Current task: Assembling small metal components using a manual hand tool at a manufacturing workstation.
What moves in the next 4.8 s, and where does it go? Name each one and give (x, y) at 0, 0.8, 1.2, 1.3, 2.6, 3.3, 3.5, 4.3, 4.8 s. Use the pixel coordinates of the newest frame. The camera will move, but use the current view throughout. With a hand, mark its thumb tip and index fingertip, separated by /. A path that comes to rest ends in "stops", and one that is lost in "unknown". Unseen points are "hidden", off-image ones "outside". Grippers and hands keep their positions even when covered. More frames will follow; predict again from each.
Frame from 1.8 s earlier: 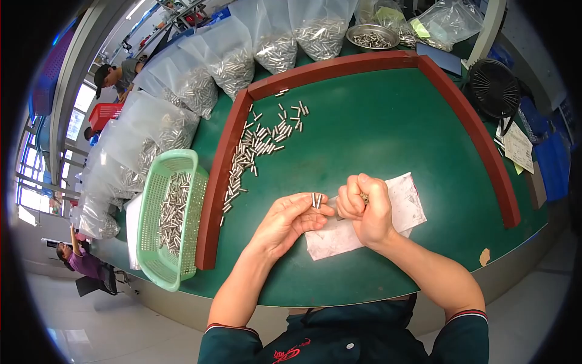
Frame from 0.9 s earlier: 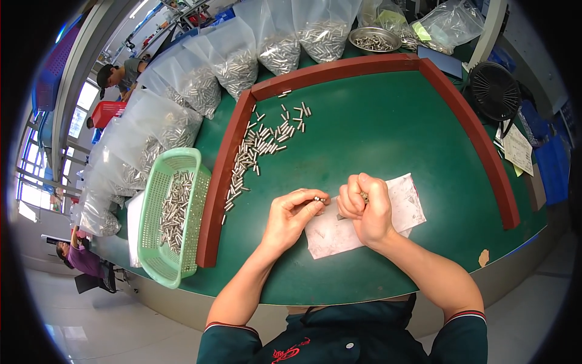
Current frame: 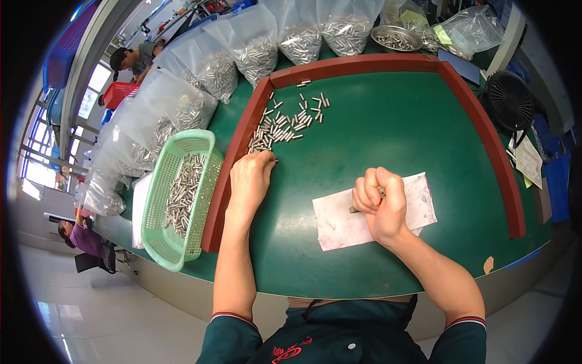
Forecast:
small metal pin: (274, 161) (342, 213) (343, 214) (342, 214) hidden hidden hidden hidden hidden
small metal pin: hidden hidden hidden hidden hidden (261, 175) (272, 181) (339, 219) (340, 216)
left hand: (270, 162)/(271, 157) (333, 216)/(329, 215) (334, 216)/(330, 215) (334, 216)/(330, 216) (260, 177)/(257, 172) (256, 176)/(252, 171) (260, 174)/(256, 171) (331, 223)/(326, 220) (334, 220)/(328, 219)

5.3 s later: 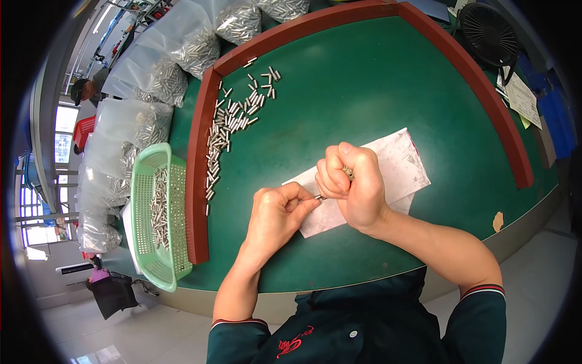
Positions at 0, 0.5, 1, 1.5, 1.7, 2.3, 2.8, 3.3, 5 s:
small metal pin: (317, 197) (317, 198) (272, 175) hidden hidden hidden hidden hidden hidden
left hand: (311, 202)/(304, 203) (310, 203)/(302, 202) (256, 160)/(274, 174) (227, 146)/(220, 140) (227, 145)/(221, 144) (303, 201)/(301, 192) (308, 196)/(304, 195) (307, 197)/(304, 195) (230, 143)/(224, 148)

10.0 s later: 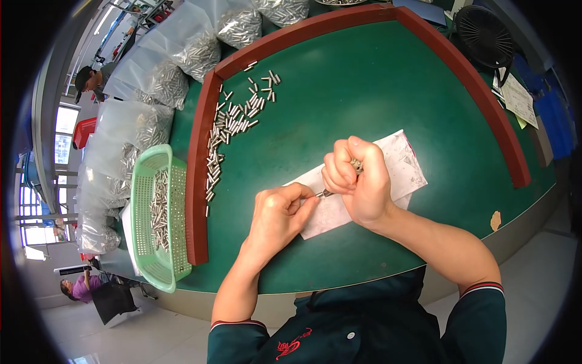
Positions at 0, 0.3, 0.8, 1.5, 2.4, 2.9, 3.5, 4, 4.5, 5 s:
metal hand tool with wrapped handle: (355, 167) (353, 167) (348, 177) (348, 174) (357, 168) (356, 168) (358, 167) (359, 166) (357, 164) (353, 169)
small metal pin: (319, 195) (319, 195) (319, 196) (293, 178) hidden hidden hidden hidden hidden hidden
small metal pin: hidden hidden hidden hidden hidden hidden (248, 158) (318, 198) stops
left hand: (311, 201)/(306, 200) (310, 202)/(306, 201) (312, 203)/(305, 203) (285, 178)/(292, 176) (180, 165)/(175, 161) (219, 162)/(213, 164) (246, 166)/(243, 162) (313, 207)/(311, 198) unknown
right hand: (350, 138)/(353, 176) (347, 138)/(351, 178) (343, 148)/(348, 186) (339, 150)/(350, 183) (348, 144)/(357, 178) (346, 144)/(357, 179) (349, 143)/(358, 178) (353, 144)/(361, 178) (351, 138)/(356, 178) (347, 141)/(352, 181)

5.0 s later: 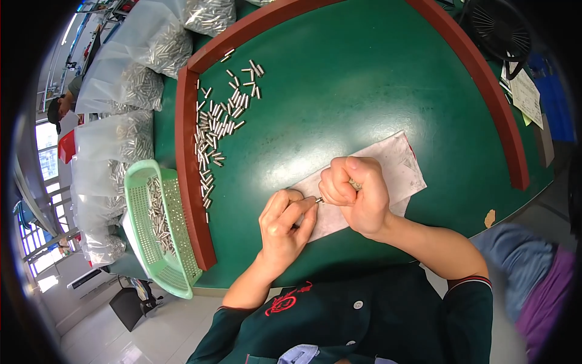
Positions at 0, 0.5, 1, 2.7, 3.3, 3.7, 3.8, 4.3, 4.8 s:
metal hand tool with wrapped handle: (353, 186) (342, 201) (349, 189) hidden (354, 192) (355, 187) (355, 187) (357, 183) (354, 181)
small metal pin: (317, 200) (304, 198) (289, 196) hidden hidden hidden hidden hidden hidden
small metal pin: hidden hidden hidden (318, 202) (296, 194) (256, 182) (232, 183) hidden hidden
left hand: (310, 207)/(309, 202) (311, 207)/(310, 204) (277, 193)/(289, 192) (312, 208)/(305, 210) (293, 200)/(290, 197) (241, 174)/(261, 175) (218, 167)/(236, 175) (222, 162)/(215, 158) (221, 167)/(218, 167)
right hand: (346, 157)/(352, 196) (327, 181)/(342, 209) (338, 166)/(351, 197) unknown

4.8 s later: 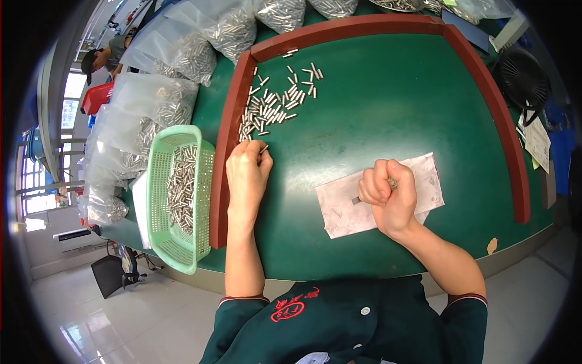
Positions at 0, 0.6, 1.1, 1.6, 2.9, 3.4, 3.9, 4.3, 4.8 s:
few small metal pins: (264, 148) (345, 202) (344, 203) (344, 202) (323, 179) (318, 178) hidden hidden hidden
left hand: (263, 152)/(260, 151) (338, 211)/(337, 201) (338, 208)/(335, 205) (338, 208)/(337, 203) (318, 183)/(325, 177) (312, 176)/(330, 173) (267, 143)/(264, 139) (298, 161)/(298, 155) (339, 209)/(336, 197)

